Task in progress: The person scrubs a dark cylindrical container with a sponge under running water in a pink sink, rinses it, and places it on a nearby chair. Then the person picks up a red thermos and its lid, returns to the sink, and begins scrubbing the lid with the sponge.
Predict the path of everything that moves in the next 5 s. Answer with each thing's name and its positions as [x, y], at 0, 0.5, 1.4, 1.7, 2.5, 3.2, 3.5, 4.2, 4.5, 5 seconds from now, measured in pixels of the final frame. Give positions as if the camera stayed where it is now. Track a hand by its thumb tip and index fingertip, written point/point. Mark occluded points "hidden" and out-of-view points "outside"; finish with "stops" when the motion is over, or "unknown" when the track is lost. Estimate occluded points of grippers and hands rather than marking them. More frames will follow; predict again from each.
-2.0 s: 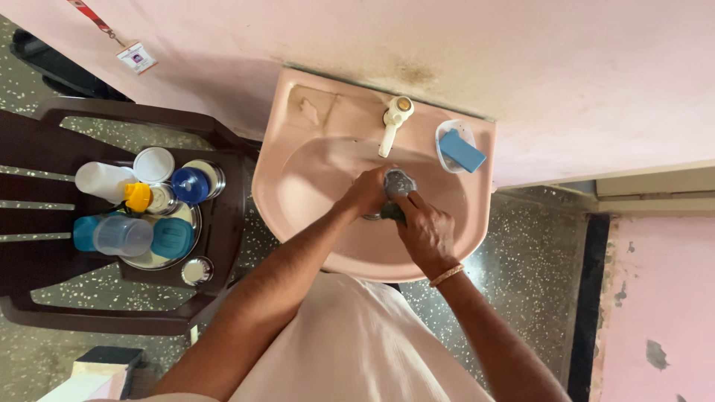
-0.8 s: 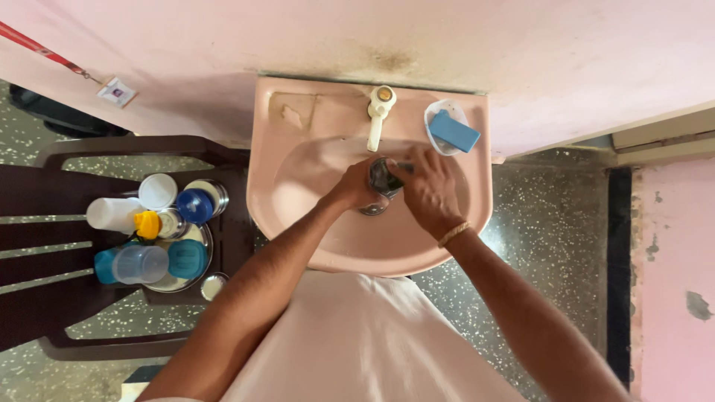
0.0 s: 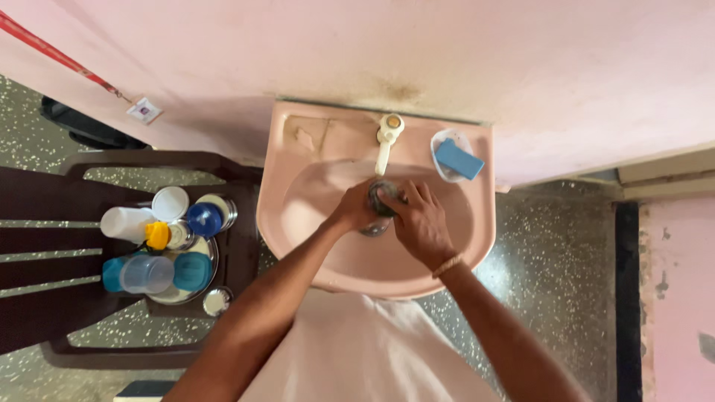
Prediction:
dark cylindrical container: [380, 208] [352, 205] [371, 223] [357, 218] [351, 227] [351, 229] [354, 222] [353, 227] stops
dark green scrub sponge: [385, 199] [412, 216] [411, 222] [410, 217] [396, 226] [399, 241] [397, 226] [398, 228] [400, 233] [399, 244]
left hand: [390, 219]/[387, 185] [338, 191]/[335, 189] [365, 239]/[346, 199] [390, 239]/[393, 205] [385, 251]/[381, 225] [380, 222]/[380, 220] [387, 249]/[383, 221] [391, 251]/[383, 219] [390, 245]/[386, 215] [389, 235]/[385, 218]
right hand: [400, 213]/[382, 196] [415, 220]/[415, 221] [397, 223]/[397, 229] [392, 218]/[398, 221] [410, 231]/[399, 215] [407, 255]/[403, 236] [407, 240]/[400, 211] [410, 245]/[406, 214] [410, 247]/[404, 218] [413, 259]/[405, 245]

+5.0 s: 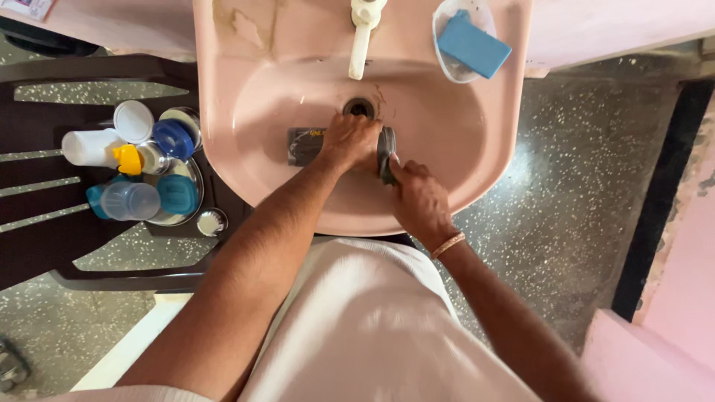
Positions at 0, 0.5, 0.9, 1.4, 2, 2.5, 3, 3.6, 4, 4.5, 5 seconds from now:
dark cylindrical container: [333, 148] [333, 150] [334, 150] [334, 148] [329, 147] [312, 135] [313, 144] [328, 157] [334, 151] [320, 142] [308, 155]
dark green scrub sponge: [388, 168] [393, 155] [388, 150] [388, 149] [376, 110] [376, 107] [364, 115] [369, 117] [374, 120] [381, 121] [358, 133]
left hand: [380, 152]/[375, 131] [376, 177]/[370, 143] [380, 176]/[371, 141] [377, 175]/[368, 144] [379, 151]/[359, 126] [360, 125]/[360, 98] [366, 154]/[354, 115] [371, 161]/[370, 124] [372, 159]/[369, 124] [355, 145]/[366, 109] [340, 171]/[343, 150]
right hand: [404, 186]/[396, 168] [407, 144]/[404, 148] [391, 144]/[391, 159] [395, 144]/[400, 150] [386, 93]/[388, 102] [382, 82]/[374, 98] [369, 92]/[377, 112] [382, 107]/[389, 118] [381, 96]/[384, 105] [386, 94]/[378, 116] [361, 123]/[359, 130]

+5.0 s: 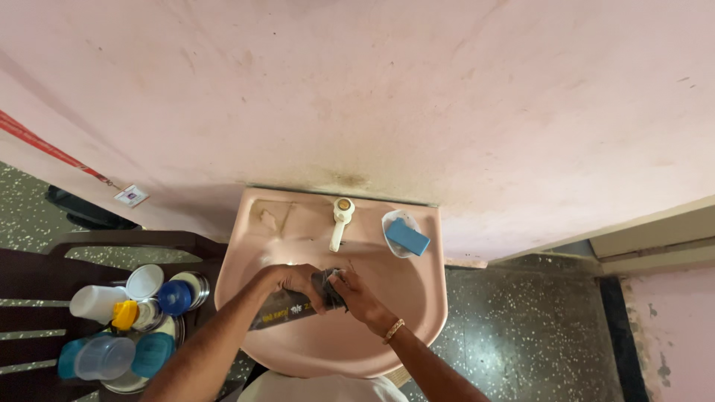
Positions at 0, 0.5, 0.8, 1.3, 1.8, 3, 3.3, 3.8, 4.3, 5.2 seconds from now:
dark cylindrical container: [294, 303] [286, 308] [299, 299] [306, 278] [300, 283] [323, 292] [312, 294] [314, 297] [322, 300] [321, 302]
dark green scrub sponge: [333, 288] [329, 300] [339, 295] [346, 271] [343, 278] [360, 290] [354, 294] [359, 299] [359, 301] [366, 306]
left hand: [317, 315]/[321, 302] [310, 328]/[309, 287] [314, 321]/[318, 268] [326, 294]/[329, 265] [332, 303]/[335, 260] [339, 307]/[347, 279] [337, 316]/[344, 278] [339, 316]/[341, 278] [341, 317]/[350, 284] [349, 321]/[348, 291]
right hand: [336, 280]/[334, 286] [330, 296]/[332, 299] [338, 289]/[335, 287] [344, 257]/[342, 268] [346, 268]/[349, 272] [356, 288]/[360, 286] [359, 274]/[359, 291] [357, 290]/[357, 302] [351, 303]/[350, 299] [366, 285]/[370, 290]

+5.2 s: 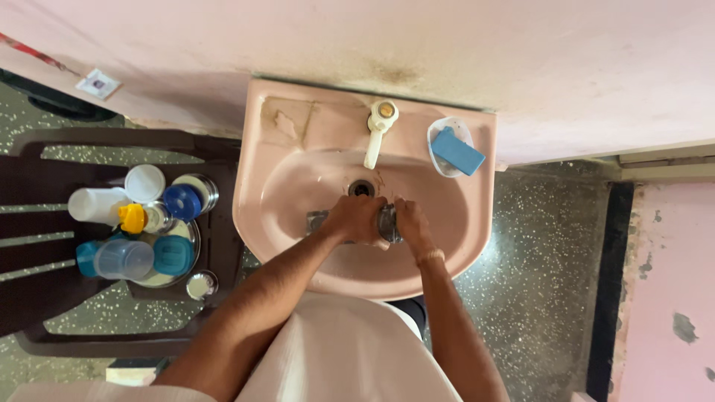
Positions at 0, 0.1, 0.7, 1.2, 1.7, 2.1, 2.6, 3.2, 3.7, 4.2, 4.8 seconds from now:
dark green scrub sponge: [393, 221] [392, 207] [397, 213] [400, 220] [394, 209] [396, 214] [392, 222] [396, 231] [388, 224] [393, 234] [394, 231]
left hand: [384, 245]/[380, 212] [381, 238]/[379, 204] [382, 234]/[382, 204] [386, 254]/[382, 219] [382, 239]/[379, 206] [379, 235]/[379, 210] [375, 247]/[376, 205] [378, 242]/[377, 228] [378, 236]/[374, 212] [376, 247]/[380, 214] [372, 246]/[381, 209]
right hand: [395, 200]/[397, 205] [393, 209]/[395, 210] [393, 211]/[385, 211] [398, 205]/[400, 208] [394, 202]/[397, 210] [390, 214]/[390, 216] [394, 203]/[386, 218] [395, 223]/[385, 230] [392, 205]/[394, 218] [395, 210]/[392, 225] [398, 206]/[391, 222]

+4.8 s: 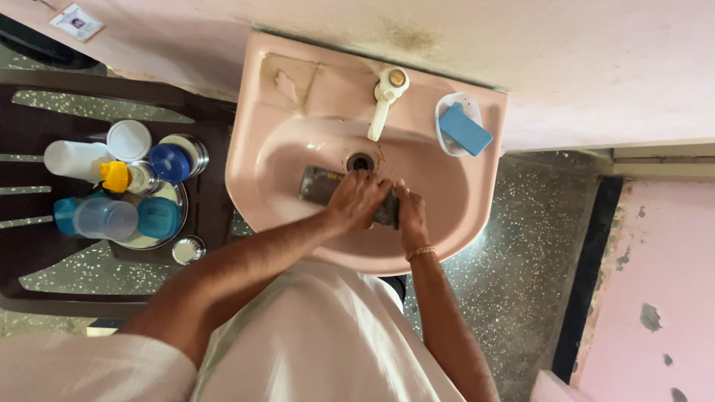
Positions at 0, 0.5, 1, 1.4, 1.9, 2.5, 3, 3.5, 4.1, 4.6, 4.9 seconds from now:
dark cylindrical container: [344, 194] [349, 200] [350, 194] [343, 204] [348, 193] [362, 185] [360, 197] [357, 199] [361, 192] [366, 193] [372, 195]
dark green scrub sponge: [391, 208] [399, 210] [397, 194] [393, 209] [392, 195] [414, 187] hidden hidden hidden hidden hidden
left hand: [367, 222]/[379, 185] [374, 228]/[382, 208] [383, 218]/[385, 178] [372, 226]/[377, 192] [387, 213]/[389, 174] [379, 212]/[382, 165] [372, 229]/[381, 182] [361, 226]/[369, 184] [362, 217]/[365, 171] [367, 219]/[373, 176] [370, 220]/[377, 179]
right hand: [397, 182]/[389, 199] [384, 217]/[387, 205] [399, 196]/[398, 187] [391, 183]/[395, 200] [404, 174]/[397, 185] [415, 193]/[410, 177] [375, 255]/[373, 229] [339, 249]/[354, 214] [342, 236]/[353, 212] [390, 226]/[375, 214] [394, 237]/[375, 215]

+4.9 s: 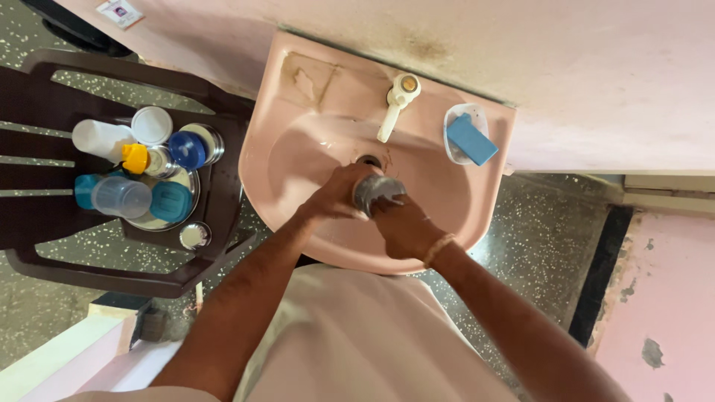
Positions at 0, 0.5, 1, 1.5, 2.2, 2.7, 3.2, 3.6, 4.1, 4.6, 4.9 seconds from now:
dark cylindrical container: [374, 193] [372, 185] [368, 175] [377, 184] [381, 191] [369, 185] [357, 204] [367, 210] [368, 207] [372, 198] [372, 198]
dark green scrub sponge: hidden [381, 182] [371, 171] [387, 186] [390, 192] [368, 190] hidden hidden hidden hidden hidden
left hand: [371, 218]/[380, 179] [370, 212]/[375, 175] [372, 204]/[380, 166] [372, 213]/[383, 157] [375, 219]/[400, 180] [371, 217]/[382, 173] [359, 230]/[377, 187] [370, 237]/[387, 197] [372, 231]/[392, 196] [366, 226]/[391, 183] [365, 227]/[392, 186]
right hand: [391, 235]/[376, 212] [395, 168]/[376, 168] [360, 181]/[377, 163] [390, 203]/[384, 195] [411, 213]/[395, 197] [379, 221]/[368, 203] [363, 225]/[352, 224] [374, 216]/[378, 208] [377, 216]/[380, 200] [396, 224]/[399, 200] [387, 224]/[394, 195]

